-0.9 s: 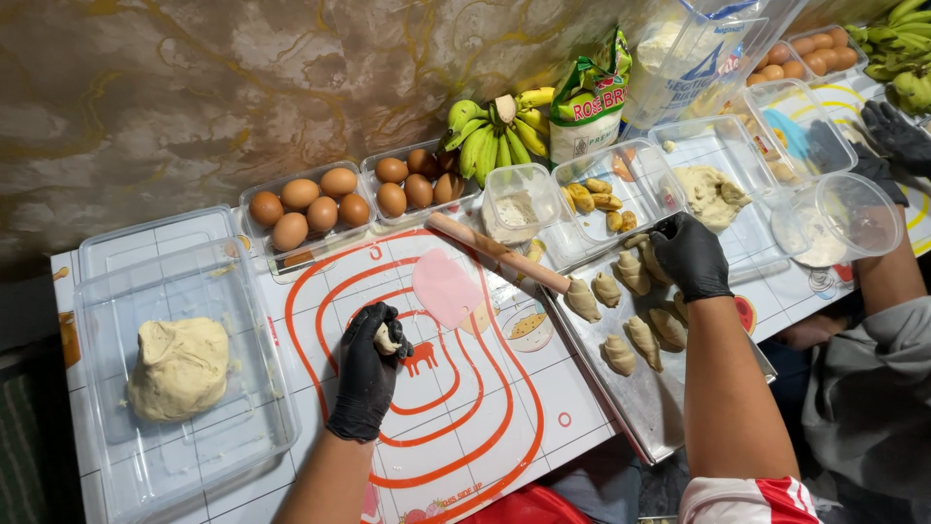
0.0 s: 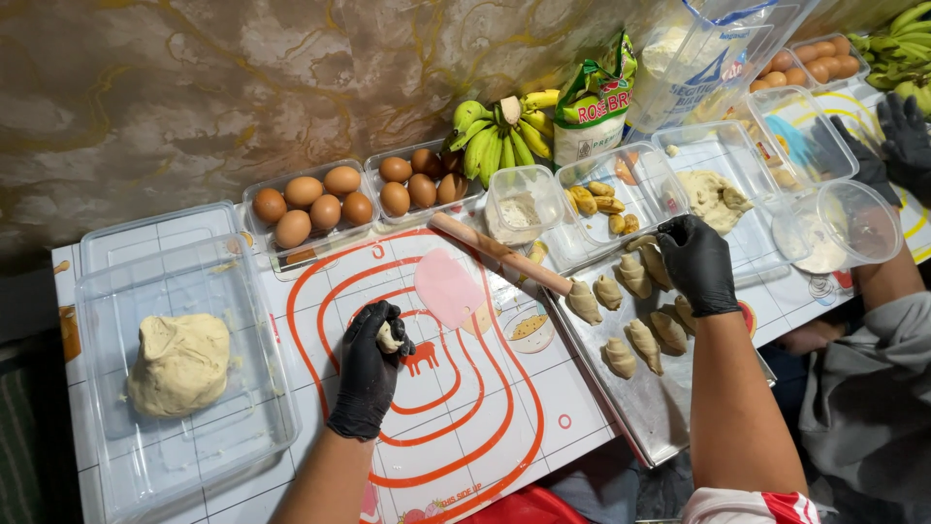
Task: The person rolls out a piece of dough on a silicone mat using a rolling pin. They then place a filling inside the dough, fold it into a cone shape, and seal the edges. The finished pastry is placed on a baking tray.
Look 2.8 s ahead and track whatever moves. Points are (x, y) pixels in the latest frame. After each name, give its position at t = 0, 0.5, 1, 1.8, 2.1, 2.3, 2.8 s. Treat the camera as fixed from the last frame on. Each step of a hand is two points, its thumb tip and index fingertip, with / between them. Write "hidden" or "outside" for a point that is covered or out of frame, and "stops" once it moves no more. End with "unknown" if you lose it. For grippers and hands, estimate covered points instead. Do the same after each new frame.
small dough lump: (388, 338) (389, 338) (433, 345) (377, 345) (371, 338) (368, 333) (333, 339)
thin dough strip: (640, 242) (646, 242) (501, 323) hidden hidden hidden hidden
left hand: (384, 307)/(396, 313) (384, 307)/(396, 312) (420, 315)/(448, 323) (380, 301)/(385, 302) (330, 298)/(352, 349) (346, 285)/(360, 319) (325, 303)/(344, 353)
right hand: (660, 237)/(663, 232) (669, 236)/(670, 228) (507, 306)/(504, 294) (376, 274)/(375, 263) (376, 297)/(372, 287) (396, 279)/(388, 274) (397, 279)/(387, 270)

